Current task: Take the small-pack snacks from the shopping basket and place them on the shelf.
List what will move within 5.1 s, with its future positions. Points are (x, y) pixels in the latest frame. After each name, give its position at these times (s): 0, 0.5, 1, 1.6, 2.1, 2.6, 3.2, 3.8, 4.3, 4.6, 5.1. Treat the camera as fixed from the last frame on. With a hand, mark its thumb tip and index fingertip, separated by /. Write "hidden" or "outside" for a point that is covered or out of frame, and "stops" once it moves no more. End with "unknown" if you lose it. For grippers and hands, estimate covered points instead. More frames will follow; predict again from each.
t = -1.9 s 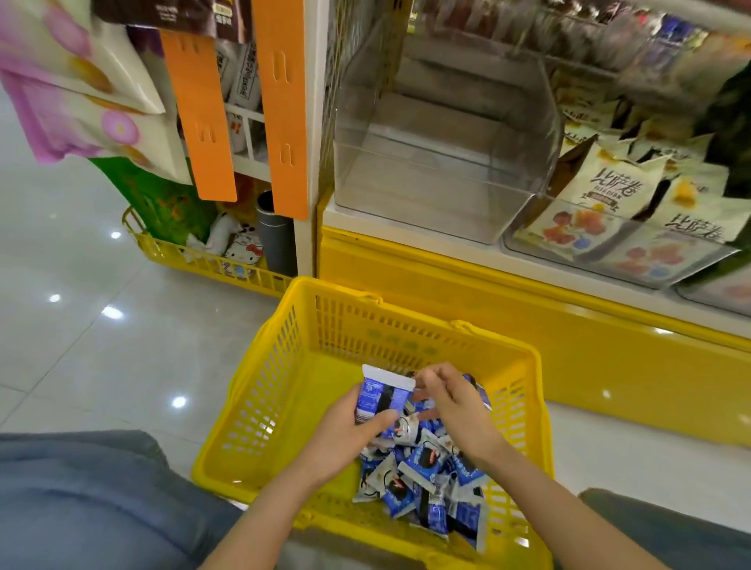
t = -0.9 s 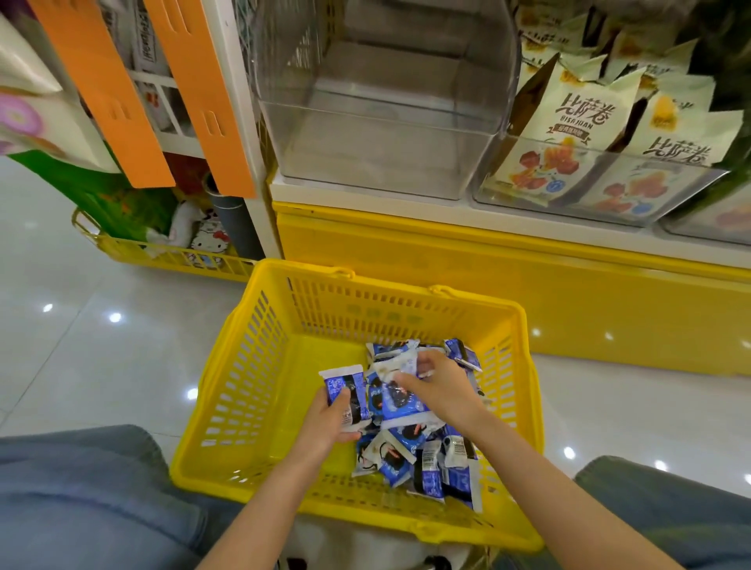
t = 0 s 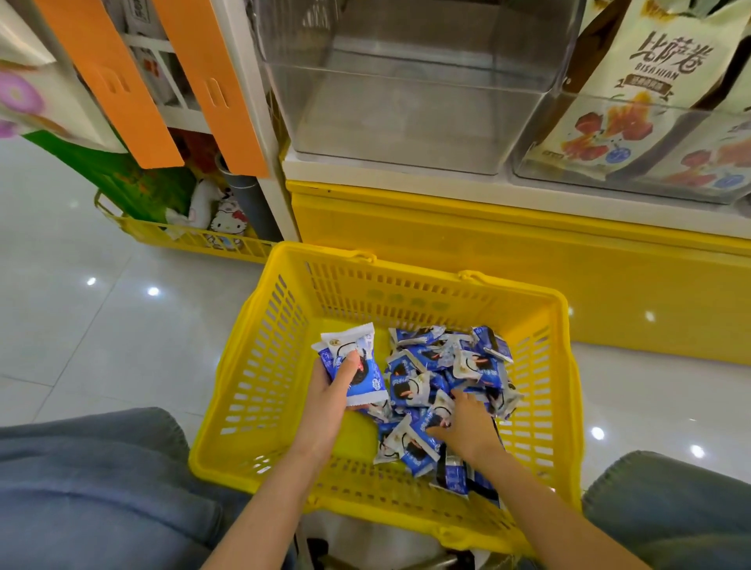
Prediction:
blue and white Oreo packet: (332, 365) (329, 354) (301, 243) (232, 53) (189, 47) (178, 36) (211, 27) (252, 15) (253, 19) (258, 32) (260, 37)
blue and white Oreo packet: (356, 365) (356, 346) (357, 242) (300, 57) (259, 69) (251, 64) (311, 89) (353, 73) outside (426, 10) (416, 3)
blue and white Oreo packet: (441, 414) (440, 365) (440, 262) outside (361, 1) outside (360, 3) stops
left hand: (354, 352)/(349, 339) (350, 336)/(346, 330) (343, 221)/(346, 200) outside/(275, 6) (204, 7)/(248, 24) outside/(237, 6) (309, 30)/(291, 10) (298, 14)/outside outside (250, 6)/outside (262, 25)/(251, 15)
right hand: (424, 424)/(451, 384) (455, 349)/(459, 365) (440, 267)/(429, 258) outside (362, 3)/outside outside (271, 24)/(285, 43) (330, 33)/(330, 53) outside outside outside

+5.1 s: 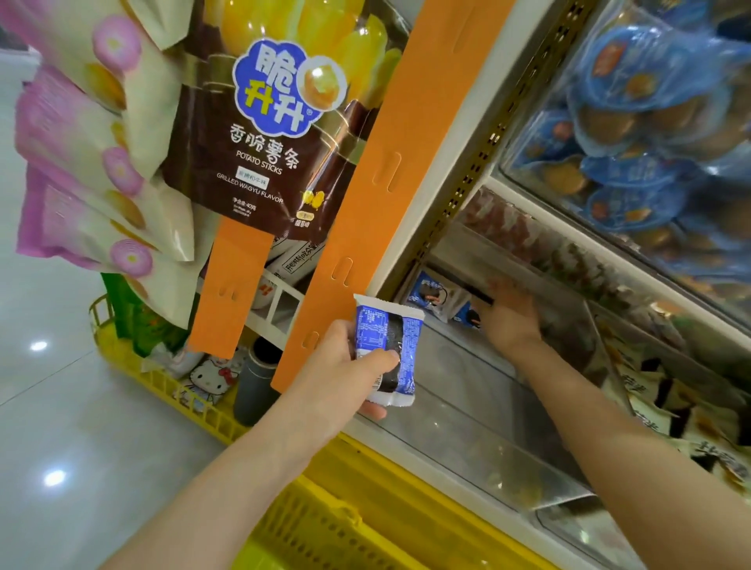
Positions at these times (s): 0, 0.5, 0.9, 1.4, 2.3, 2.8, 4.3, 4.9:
blue and white Oreo packet: (387, 350) (466, 361) (469, 440) (492, 429) (532, 335) (509, 339) stops
left hand: (394, 347)/(387, 331) (435, 364)/(424, 354) (461, 405)/(461, 392) (478, 440)/(477, 406) (467, 403)/(453, 398) (452, 398)/(446, 406) outside outside
right hand: (476, 294)/(488, 277) (485, 371)/(498, 376) (492, 488)/(502, 426) (506, 440)/(523, 396) (534, 336)/(545, 332) (514, 336)/(524, 322) outside outside

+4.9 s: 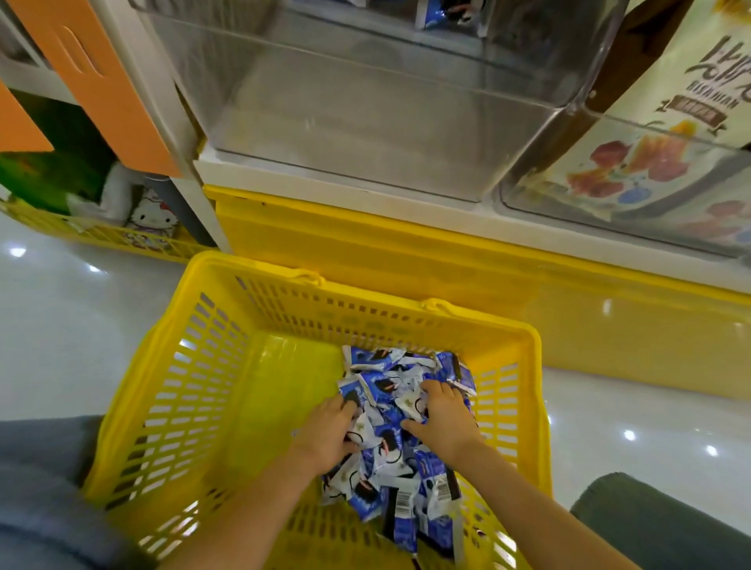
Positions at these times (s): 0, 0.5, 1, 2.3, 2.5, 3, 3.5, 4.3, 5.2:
blue and white Oreo packet: hidden hidden (419, 402) (402, 420) (417, 375) outside outside outside outside
blue and white Oreo packet: (413, 403) (373, 417) (352, 445) (340, 418) (311, 372) (88, 65) (66, 12) (99, 18) (257, 23)
blue and white Oreo packet: (358, 429) (350, 447) (347, 481) (320, 390) (288, 328) (118, 46) outside hidden outside
left hand: (362, 440)/(356, 406) (370, 413)/(367, 399) (386, 436)/(370, 413) (372, 390)/(348, 358) (356, 340)/(331, 285) outside outside outside outside
right hand: (400, 415)/(417, 377) (366, 417)/(387, 402) (430, 407)/(424, 392) (382, 412)/(371, 403) (405, 356)/(397, 341) outside outside outside (218, 61)/(259, 33)

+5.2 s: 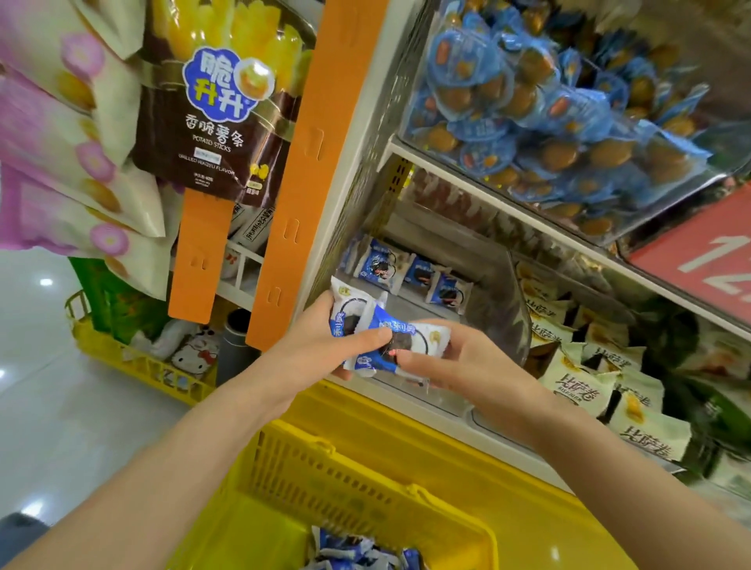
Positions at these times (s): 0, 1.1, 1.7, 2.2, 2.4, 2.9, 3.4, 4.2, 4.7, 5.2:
blue and white Oreo packet: (402, 344) (420, 281) stops
blue and white Oreo packet: (352, 317) (331, 290) (382, 317) (419, 363) (432, 345) (456, 290) (450, 294) (449, 300) stops
left hand: (393, 324)/(378, 304) (336, 269)/(333, 262) (375, 324)/(387, 296) (421, 343)/(423, 319) (416, 320)/(420, 303) (387, 313)/(389, 318) (378, 322)/(377, 336) (381, 315)/(387, 318) (394, 458)/(402, 437) (352, 557)/(349, 526)
right hand: (393, 359)/(392, 337) (421, 281)/(434, 269) (389, 292)/(386, 298) (410, 371)/(410, 344) (423, 348)/(423, 336) (452, 288)/(460, 273) (446, 296)/(451, 279) (446, 291)/(440, 309) (432, 497)/(420, 489) outside/(424, 552)

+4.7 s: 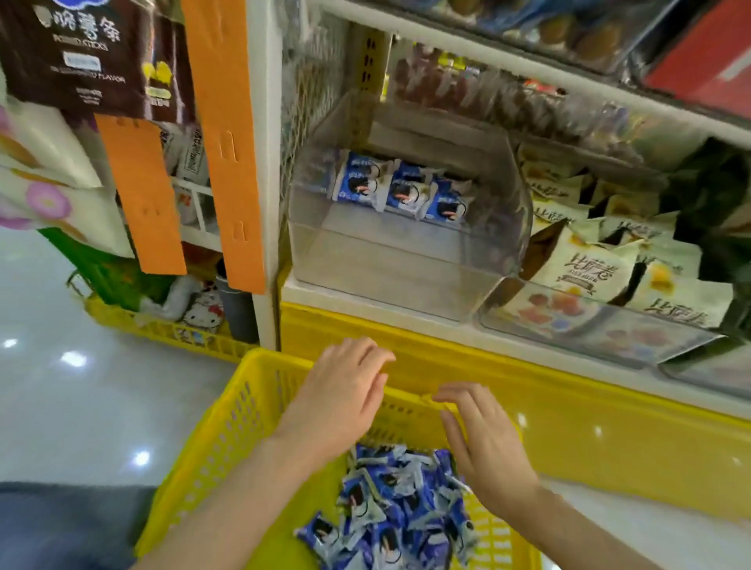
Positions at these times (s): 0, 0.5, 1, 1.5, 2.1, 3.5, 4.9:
blue and white Oreo packet: hidden hidden hidden hidden hidden (386, 448) (371, 191)
blue and white Oreo packet: hidden hidden (442, 467) (436, 460) (381, 493) (343, 466) (235, 214)
blue and white Oreo packet: hidden hidden (374, 457) (377, 482) (381, 524) (351, 498) (251, 252)
left hand: (390, 372)/(401, 351) (383, 464)/(378, 439) (393, 459)/(381, 442) (385, 477)/(384, 484) (395, 464)/(389, 457) (348, 437)/(363, 434) (240, 183)/(243, 193)
right hand: (438, 403)/(429, 397) (432, 479)/(454, 452) (442, 469)/(450, 458) (446, 450)/(450, 476) (419, 509)/(389, 480) (374, 470)/(385, 443) (371, 201)/(376, 185)

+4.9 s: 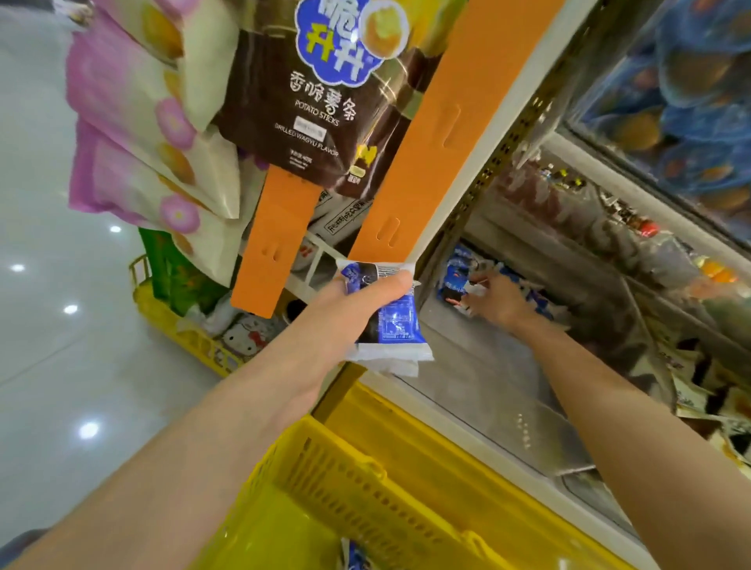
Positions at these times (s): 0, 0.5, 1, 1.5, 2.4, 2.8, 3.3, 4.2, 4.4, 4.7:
blue and white Oreo packet: (386, 311) (399, 312) (423, 341) (507, 380) (575, 389) (536, 425) (555, 320) (499, 302) (510, 311) (510, 311)
blue and white Oreo packet: (390, 358) (400, 361) (422, 388) (461, 419) (481, 378) (484, 343) (453, 338) (444, 307) (447, 322) (476, 389)
left hand: (403, 283)/(403, 295) (427, 277)/(424, 276) (456, 305)/(443, 315) (491, 364)/(477, 356) (546, 367)/(504, 335) (517, 347)/(500, 314) (471, 302)/(470, 298) (454, 278)/(449, 263) (458, 278)/(453, 276) (514, 351)/(488, 333)
right hand: (462, 296)/(469, 279) (459, 284)/(467, 272) (480, 317)/(477, 295) (482, 400)/(520, 328) (608, 335)/(535, 366) (525, 412)/(505, 394) (535, 324)/(559, 304) (503, 305)/(511, 280) (513, 268)/(529, 248) (491, 333)/(469, 352)

